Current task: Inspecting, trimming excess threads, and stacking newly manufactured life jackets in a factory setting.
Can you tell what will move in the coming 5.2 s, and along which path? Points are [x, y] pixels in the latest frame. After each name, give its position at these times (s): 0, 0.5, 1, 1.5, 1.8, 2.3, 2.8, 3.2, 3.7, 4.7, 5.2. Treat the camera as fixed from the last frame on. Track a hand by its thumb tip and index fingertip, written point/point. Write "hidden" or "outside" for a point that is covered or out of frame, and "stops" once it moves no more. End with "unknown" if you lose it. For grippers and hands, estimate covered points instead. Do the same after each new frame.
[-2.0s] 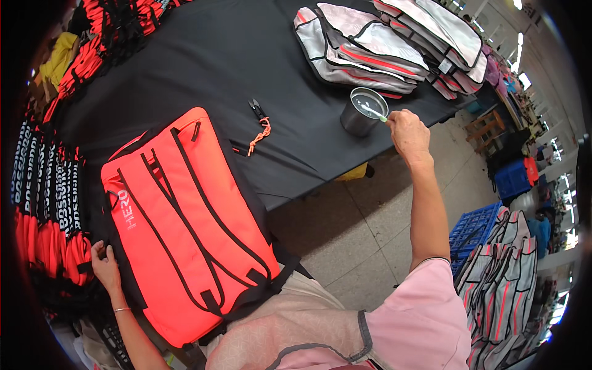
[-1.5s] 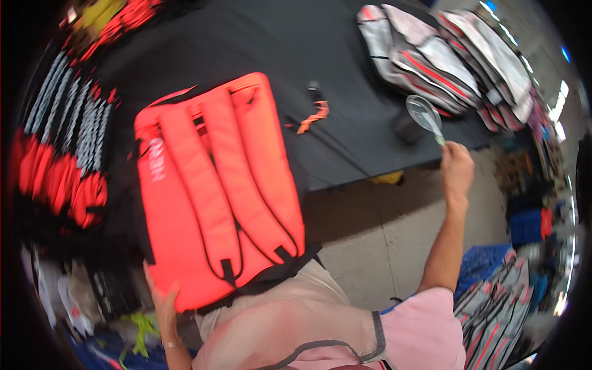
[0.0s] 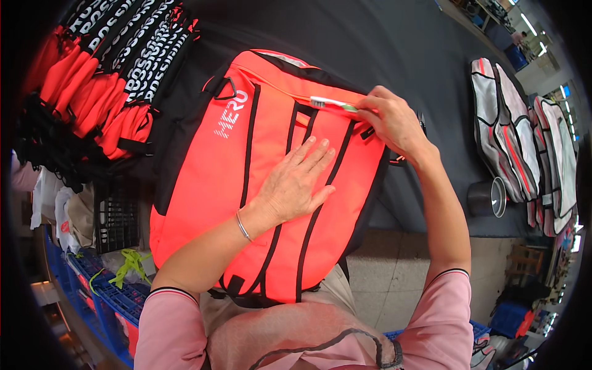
neon red backpack with black trim: [268, 176] [269, 173] [269, 171] [265, 174] [263, 172] [262, 171] [267, 168] [282, 171] [280, 177] [258, 195] [261, 187]
white and green toothbrush: [344, 106] [360, 114] [361, 112] [318, 83] [277, 88] [321, 101] [311, 97] [334, 103] [443, 149] [446, 176] [446, 176]
right hand: [364, 111]/[364, 108] [379, 120]/[383, 117] [383, 117]/[388, 115] [344, 91]/[344, 86] [305, 94]/[299, 88] [341, 102]/[341, 100] [335, 100]/[338, 97] [354, 103]/[355, 100] [443, 167]/[444, 161] [254, 210]/[265, 197] [194, 148]/[197, 122]

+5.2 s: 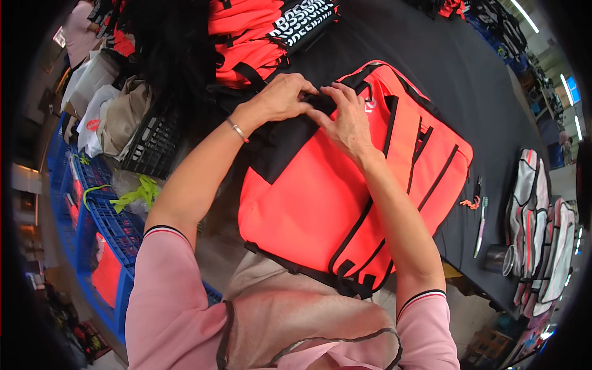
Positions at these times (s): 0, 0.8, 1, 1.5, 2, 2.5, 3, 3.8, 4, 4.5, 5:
neon red backpack with black trim: [356, 178] [361, 182] [358, 185] [351, 181] [349, 190] [376, 212] [382, 194] [453, 164] [513, 122] [458, 105] [394, 129]
left hand: [311, 107]/[311, 88] [296, 135]/[298, 135] [296, 141]/[298, 141] [274, 179]/[265, 158] [272, 189]/[261, 173] [293, 213]/[296, 196] [286, 194]/[288, 189] [308, 1]/outside outside outside [365, 182]/[386, 137]
right hand: [313, 114]/[324, 93] [316, 140]/[318, 127] [313, 150]/[316, 134] [283, 139]/[276, 116] [297, 173]/[299, 154] [317, 217]/[312, 215] [392, 200]/[397, 183] [543, 204]/[544, 198] unknown

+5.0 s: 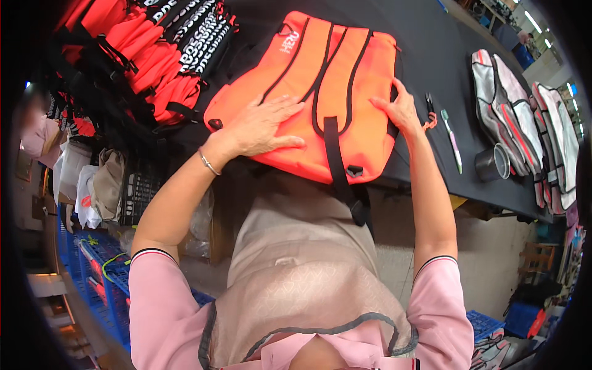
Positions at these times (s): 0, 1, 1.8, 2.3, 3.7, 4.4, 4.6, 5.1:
neon red backpack with black trim: [314, 92] [316, 78] [341, 78] [324, 85] [275, 112] [302, 115] [301, 111] [322, 46]
left hand: [300, 147]/[304, 102] [340, 141]/[348, 120] [367, 128]/[355, 121] [369, 118]/[356, 124] [259, 126]/[268, 124] [230, 149]/[250, 153] [236, 147]/[257, 145] [326, 124]/[321, 90]
right hand: [370, 100]/[393, 78] [393, 118]/[387, 124] [393, 110]/[374, 114] [396, 126]/[387, 130] [274, 101]/[303, 97] [373, 36]/[375, 46] [354, 129]/[353, 109] [386, 52]/[381, 48]

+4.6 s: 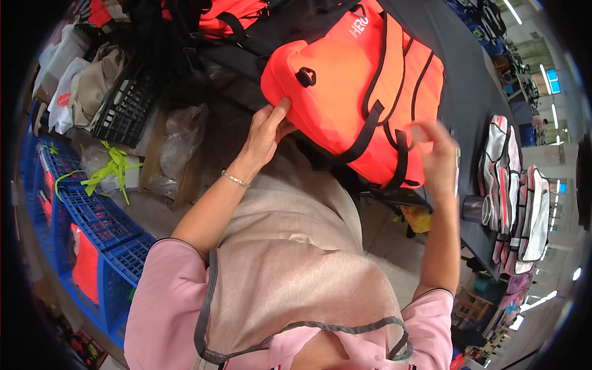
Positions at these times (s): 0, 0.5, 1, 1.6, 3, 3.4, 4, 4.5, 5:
neon red backpack with black trim: [361, 92] [415, 54] [379, 67] [369, 87] hidden hidden hidden hidden hidden
left hand: [282, 94]/[297, 103] [401, 119]/[402, 88] [289, 67]/[294, 62] [319, 92]/[291, 57] unknown
right hand: [404, 132]/[409, 116] [464, 91]/[460, 85] [421, 131]/[412, 103] [416, 114]/[429, 119] unknown

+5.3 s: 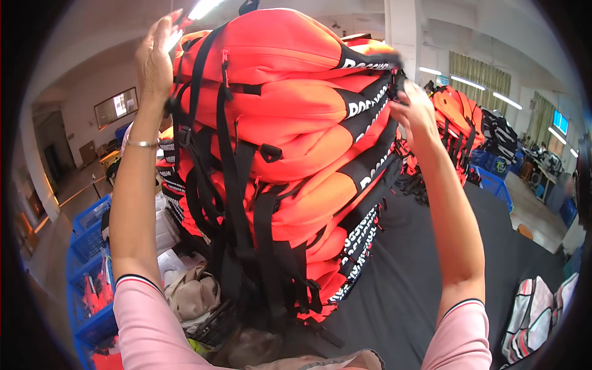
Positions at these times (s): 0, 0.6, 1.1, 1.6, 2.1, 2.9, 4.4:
neon red backpack with black trim: [282, 46] [339, 54] stops
left hand: [161, 23]/[170, 17] [308, 55]/[311, 33] [340, 86]/[343, 53] [328, 124]/[357, 73] [344, 162]/[364, 97] [344, 188]/[350, 174] [347, 203]/[365, 193]
right hand: [404, 84]/[401, 86] [444, 308]/[446, 303] [447, 318]/[446, 314] [446, 319]/[446, 314] [444, 322]/[444, 317] stops

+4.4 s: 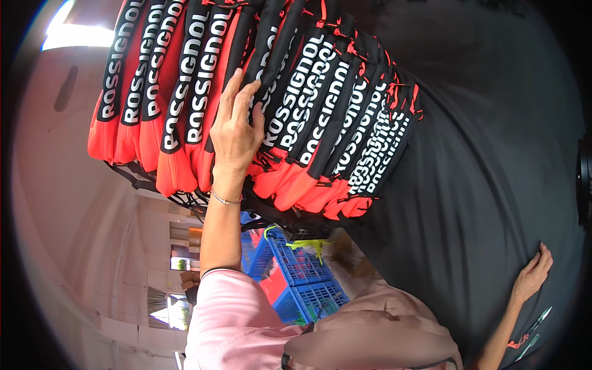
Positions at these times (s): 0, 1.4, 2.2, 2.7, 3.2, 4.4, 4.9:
left hand: [255, 104]/[258, 82] [241, 107]/[234, 88] [244, 112]/[271, 95] [279, 116]/[276, 93] [273, 113]/[297, 104] [314, 121]/[320, 115] [321, 132]/[336, 114]

